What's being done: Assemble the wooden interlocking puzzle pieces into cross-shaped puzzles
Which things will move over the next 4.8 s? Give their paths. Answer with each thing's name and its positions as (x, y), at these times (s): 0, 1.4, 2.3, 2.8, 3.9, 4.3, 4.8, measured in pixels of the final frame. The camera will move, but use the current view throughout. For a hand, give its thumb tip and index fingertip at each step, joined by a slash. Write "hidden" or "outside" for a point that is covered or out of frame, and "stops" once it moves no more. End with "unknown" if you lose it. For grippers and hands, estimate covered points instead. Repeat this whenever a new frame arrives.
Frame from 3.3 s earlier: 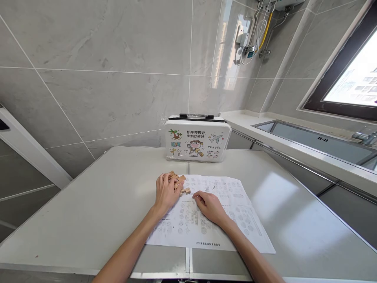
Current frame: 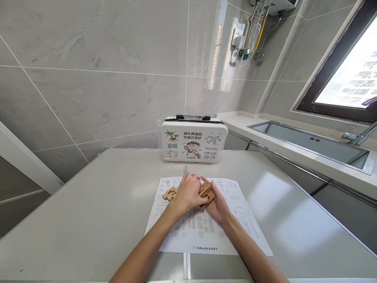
dark brown wooden cross puzzle pieces: (206, 193) (211, 195) (208, 194) (207, 188) (214, 196) (209, 191) (198, 184)
left hand: (205, 199)/(202, 196) (199, 180)/(196, 189) (217, 202)/(211, 202) (204, 187)/(203, 188) (216, 203)/(211, 206) (209, 194)/(207, 198) (198, 184)/(198, 186)
right hand: (211, 180)/(203, 178) (213, 180)/(212, 182) (216, 179)/(211, 178) (228, 178)/(220, 177) (234, 180)/(227, 179) (223, 181)/(219, 185) (213, 181)/(210, 181)

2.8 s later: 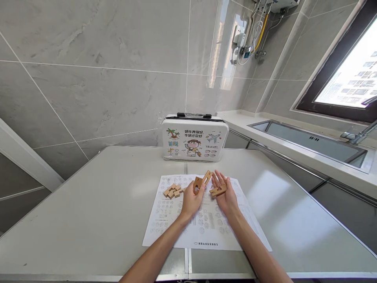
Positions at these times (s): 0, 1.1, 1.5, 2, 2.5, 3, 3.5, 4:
dark brown wooden cross puzzle pieces: (209, 185) (215, 193) (211, 187) (200, 180) (194, 177) (196, 178) (199, 178) (201, 180)
left hand: (205, 184)/(204, 185) (216, 200)/(212, 203) (210, 191)/(207, 195) (199, 181)/(199, 183) (194, 177)/(193, 178) (197, 178)/(196, 180) (200, 180)/(197, 182) (202, 181)/(199, 182)
right hand: (228, 176)/(220, 174) (234, 178)/(227, 176) (224, 178)/(220, 182) (213, 178)/(211, 178) (200, 185)/(199, 191) (206, 183)/(204, 191) (208, 183)/(207, 191) (207, 181)/(205, 188)

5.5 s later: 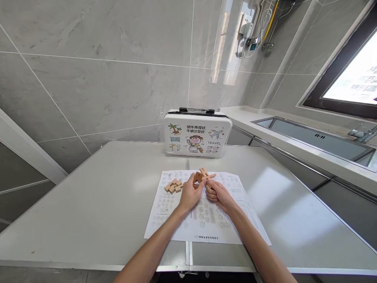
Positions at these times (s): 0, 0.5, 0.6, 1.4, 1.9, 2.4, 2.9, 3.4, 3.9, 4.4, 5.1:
left hand: (206, 179)/(202, 183) (207, 181)/(203, 184) (207, 180)/(204, 183) (204, 177)/(203, 178) (196, 171)/(198, 176) (201, 174)/(205, 174) (203, 177)/(205, 176) (202, 177)/(200, 175) (201, 177)/(197, 177) (200, 181)/(195, 177) (197, 179)/(193, 177)
right hand: (208, 179)/(208, 187) (210, 176)/(209, 188) (210, 176)/(209, 188) (208, 177)/(208, 186) (208, 178)/(206, 186) (205, 183)/(203, 187) (204, 188)/(201, 188) (202, 189)/(199, 188) (201, 190)/(199, 189) (202, 189)/(202, 192) (203, 186)/(203, 191)

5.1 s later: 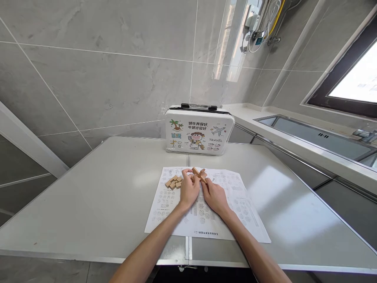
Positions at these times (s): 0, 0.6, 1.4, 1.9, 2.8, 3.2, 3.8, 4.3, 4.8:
dark brown wooden cross puzzle pieces: (199, 175) (199, 174) (221, 169) (233, 172) stops
light notched wooden puzzle pieces: (174, 182) (174, 182) (174, 182) (174, 182) (174, 182) (173, 182) hidden hidden (201, 191)
left hand: (198, 175)/(193, 173) (197, 171)/(192, 170) (208, 185)/(208, 181) (208, 187)/(209, 182) (198, 182)/(197, 174) (191, 178)/(186, 171) (201, 183)/(199, 175) (204, 180)/(201, 178) (197, 178)/(199, 179)
right hand: (203, 183)/(203, 187) (202, 180)/(203, 188) (221, 171)/(220, 176) (233, 171)/(234, 175) (218, 172)/(222, 178) (210, 175)/(213, 180) (211, 174)/(214, 179) (207, 175)/(210, 181) (201, 183)/(202, 188)

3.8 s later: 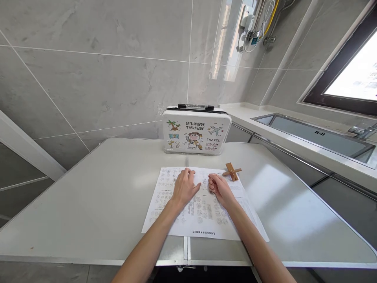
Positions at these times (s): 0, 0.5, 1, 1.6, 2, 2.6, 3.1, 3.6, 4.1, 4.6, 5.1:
light notched wooden puzzle pieces: hidden hidden (198, 191) (199, 188) (198, 185) (198, 178) (200, 179) (198, 175) stops
left hand: (199, 183)/(197, 175) (202, 180)/(199, 178) (195, 178)/(197, 179) (193, 174)/(197, 177) unknown
right hand: (209, 174)/(212, 179) (204, 176)/(207, 181) (199, 183)/(200, 188) (197, 192)/(196, 186) (200, 188)/(197, 184) (208, 175)/(206, 178) (209, 175)/(208, 182) (206, 176)/(202, 178) (205, 175)/(202, 174) (206, 175)/(205, 175) (205, 176)/(207, 175)

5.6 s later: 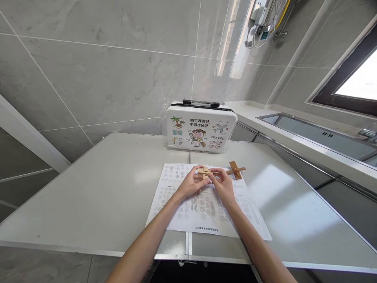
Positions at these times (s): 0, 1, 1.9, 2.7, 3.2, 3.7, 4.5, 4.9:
light notched wooden puzzle pieces: (203, 172) (196, 169) (198, 169) (200, 171) (203, 171) stops
left hand: (211, 180)/(206, 169) (203, 170)/(195, 164) (204, 171)/(197, 165) (205, 172)/(198, 165) (207, 174)/(200, 166) (209, 176)/(201, 166) stops
right hand: (209, 173)/(211, 172) (198, 184)/(200, 176) (211, 170)/(205, 172) (211, 170)/(204, 171) (215, 168)/(208, 171) stops

